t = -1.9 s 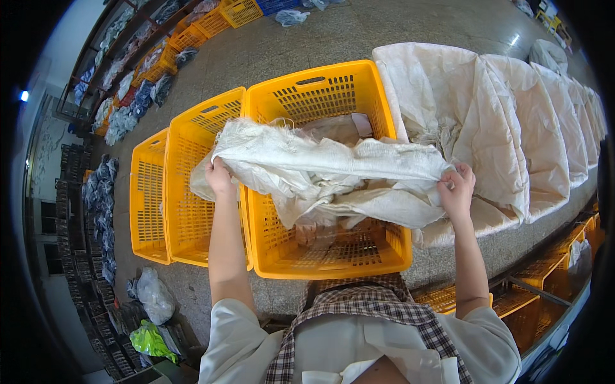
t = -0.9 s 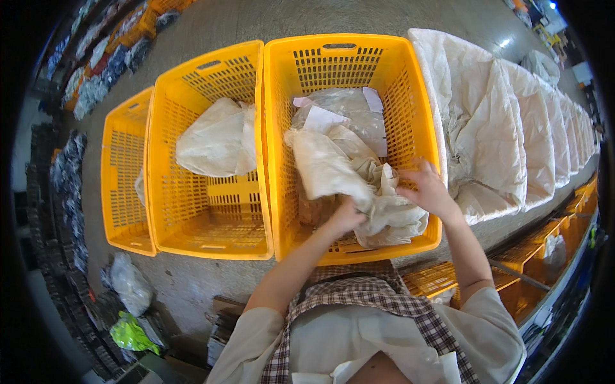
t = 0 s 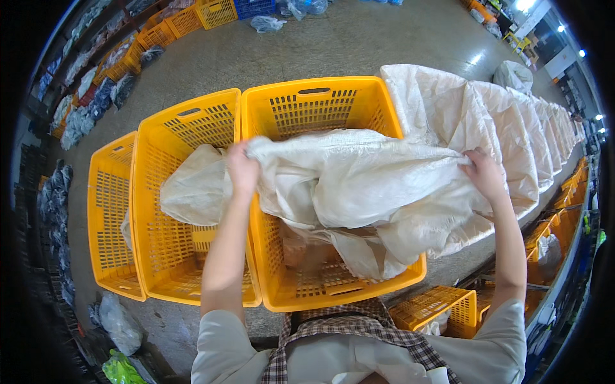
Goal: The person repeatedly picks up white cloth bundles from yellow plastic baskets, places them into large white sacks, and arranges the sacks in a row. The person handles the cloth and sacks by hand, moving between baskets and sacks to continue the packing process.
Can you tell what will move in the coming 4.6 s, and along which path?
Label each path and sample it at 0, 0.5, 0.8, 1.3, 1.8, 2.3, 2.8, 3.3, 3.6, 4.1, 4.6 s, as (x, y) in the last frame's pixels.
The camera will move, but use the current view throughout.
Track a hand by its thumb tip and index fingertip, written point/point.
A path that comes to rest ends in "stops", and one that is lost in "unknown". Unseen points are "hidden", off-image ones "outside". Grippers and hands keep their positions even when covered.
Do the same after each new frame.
white woven sack: (365, 192) (329, 133) (320, 116) (323, 130) (330, 131) (338, 132) (336, 132) (325, 145) (325, 151) (327, 148) (321, 196)
left hand: (256, 155)/(255, 142) (209, 87)/(201, 86) (238, 58)/(235, 55) (255, 101)/(247, 90) (259, 99)/(248, 91) (261, 98)/(244, 89) (248, 122)/(236, 104) (268, 197)/(272, 183) (321, 238)/(318, 227) (331, 221)/(333, 215) (266, 325)/(269, 322)
right hand: (467, 168)/(468, 156) (410, 74)/(402, 76) (371, 68)/(381, 62) (360, 79)/(373, 80) (374, 95)/(384, 105) (398, 192)/(412, 166) (399, 185)/(405, 165) (355, 220)/(353, 212) (381, 231)/(381, 225) (368, 249)/(368, 247) (377, 223)/(361, 225)

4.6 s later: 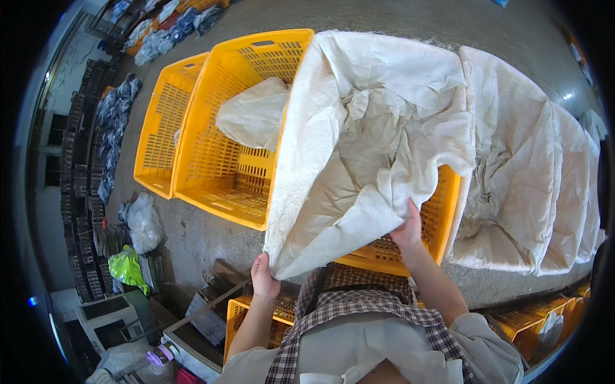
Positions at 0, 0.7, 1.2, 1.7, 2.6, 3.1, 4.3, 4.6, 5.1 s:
white woven sack: (365, 149) (367, 159) (373, 168) (385, 155) (378, 146) (373, 157) (387, 142) stops
white woven sack: (253, 115) (253, 115) (253, 115) (253, 115) (253, 115) (253, 115) (242, 110) (216, 163) (205, 179)
left hand: (264, 254)/(269, 252) (295, 230)/(297, 224) (291, 261)/(292, 256) (358, 233)/(362, 204) (356, 202)/(355, 181) (346, 204)/(339, 200) (238, 132)/(243, 129) (211, 227)/(223, 219) (222, 140)/(240, 144)
right hand: (412, 199)/(397, 195) (423, 214)/(413, 204) (449, 265)/(448, 271) (414, 265)/(420, 263) (406, 197)/(399, 172) (407, 141)/(408, 135) (263, 174)/(275, 167) (261, 149)/(266, 149) (205, 208)/(199, 195)

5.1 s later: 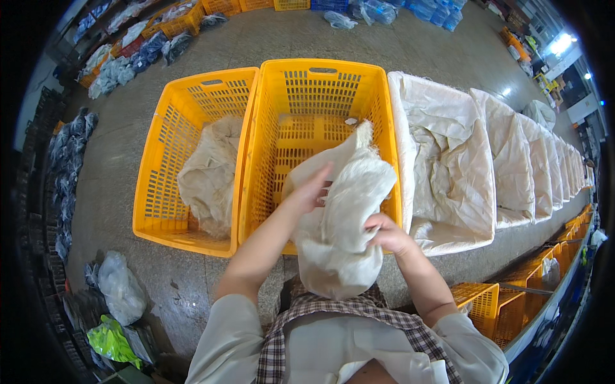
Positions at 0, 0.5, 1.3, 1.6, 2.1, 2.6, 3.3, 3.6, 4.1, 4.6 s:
white woven sack: (341, 213) (348, 144) (304, 223) (318, 225) (331, 200) (316, 145) (325, 117) (324, 126) (316, 128) (320, 121)
left hand: (336, 168)/(338, 174) (228, 87)/(233, 76) (223, 209)/(243, 186) (301, 238)/(327, 205) (337, 156)/(344, 144) (238, 88)/(242, 87) (257, 50)/(248, 48) (268, 75)/(260, 66) (249, 75)/(244, 71) (255, 83)/(245, 79)
right hand: (367, 243)/(353, 231) (447, 154)/(441, 155) (378, 304)/(379, 297) (382, 291)/(380, 288) (399, 200)/(417, 173) (412, 97)/(412, 84) (388, 39)/(399, 37) (372, 59)/(386, 65) (390, 99)/(377, 107) (384, 178)/(402, 167)

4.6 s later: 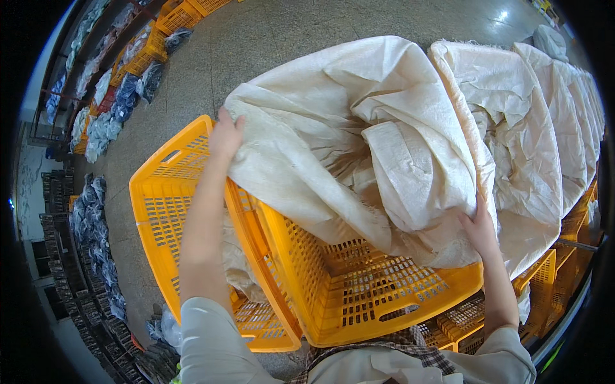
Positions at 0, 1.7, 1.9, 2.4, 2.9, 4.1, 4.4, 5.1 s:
white woven sack: (360, 154) (374, 218) (390, 213) (390, 213) (382, 216) (381, 203) (371, 190) (369, 177)
left hand: (243, 116)/(227, 113) (333, 323)/(324, 312) (326, 352)/(331, 338) (336, 329)/(341, 318) (336, 331)/(347, 314) (363, 264)/(363, 238) (365, 234)/(360, 211) (360, 255)/(361, 246)
right hand: (460, 212)/(477, 187) (448, 318)/(447, 314) (460, 310)/(461, 305) (454, 304)/(455, 300) (452, 295)/(455, 293) (421, 318)/(419, 302) (399, 220)/(393, 196) (376, 231)/(375, 225)

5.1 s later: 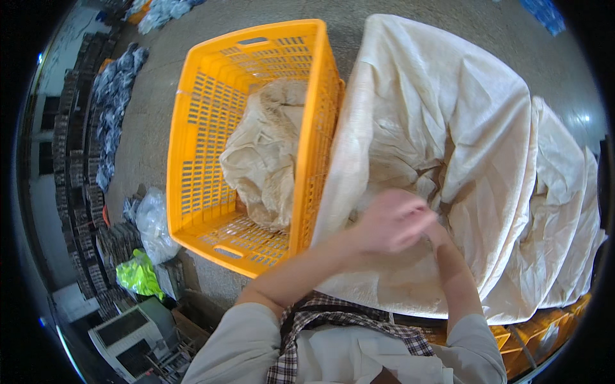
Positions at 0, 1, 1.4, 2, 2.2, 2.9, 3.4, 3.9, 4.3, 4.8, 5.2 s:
white woven sack: (428, 163) (425, 201) stops
beige woven sack: (264, 154) (234, 176) (199, 164) (220, 142) (219, 140) (230, 113) (260, 97) (241, 102) (236, 117) (252, 154) (255, 158)
left hand: (410, 223)/(417, 215) (183, 227)/(196, 215) (159, 167)/(168, 153) (127, 142)/(126, 139) (135, 159)/(128, 149) (145, 75)/(142, 80) (186, 64)/(192, 64) (170, 111)/(161, 102) (177, 172)/(181, 164) (218, 257)/(220, 248) (195, 263)/(195, 256)
right hand: (405, 213)/(405, 208) (252, 129)/(261, 132) (158, 177)/(169, 151) (385, 73)/(395, 71) (411, 82)/(427, 63) (380, 25)/(384, 28) (355, 21)/(356, 30) (319, 131)/(329, 118) (303, 220)/(296, 206) (310, 285)/(309, 276) (316, 287)/(324, 279)

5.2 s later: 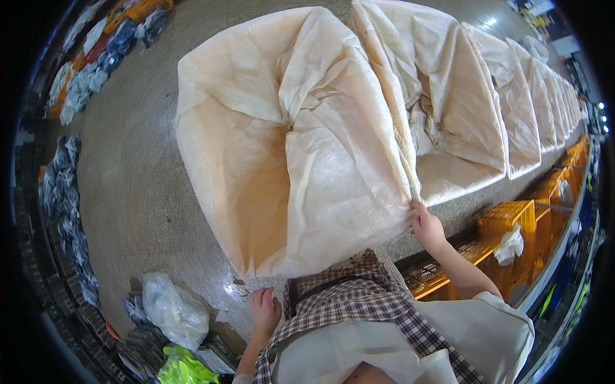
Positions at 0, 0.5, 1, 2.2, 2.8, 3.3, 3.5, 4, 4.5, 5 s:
beige woven sack: (293, 144) (298, 145) (283, 142) (304, 147) (382, 135) (382, 135) (382, 135) hidden hidden hidden
crumpled white sack: (509, 245) (509, 245) (509, 245) (509, 245) (509, 245) (509, 245) (509, 245) (509, 245) (513, 245) (524, 239)
left hand: (274, 297)/(271, 288) (304, 210)/(302, 188) (287, 161)/(285, 153) (223, 230)/(210, 219) (270, 190)/(249, 169) (490, 227)/(499, 219) (507, 203)/(520, 196) (513, 160)/(519, 150) (517, 161)/(527, 152) (517, 193)/(520, 183)
right hand: (414, 217)/(414, 207) (378, 213)/(380, 202) (391, 220)/(402, 212) (347, 248)/(363, 231) (414, 250)/(414, 242) (464, 271)/(462, 269) (467, 269)/(464, 267) (493, 251)/(492, 253) (495, 245)/(494, 257) (519, 220)/(518, 225)

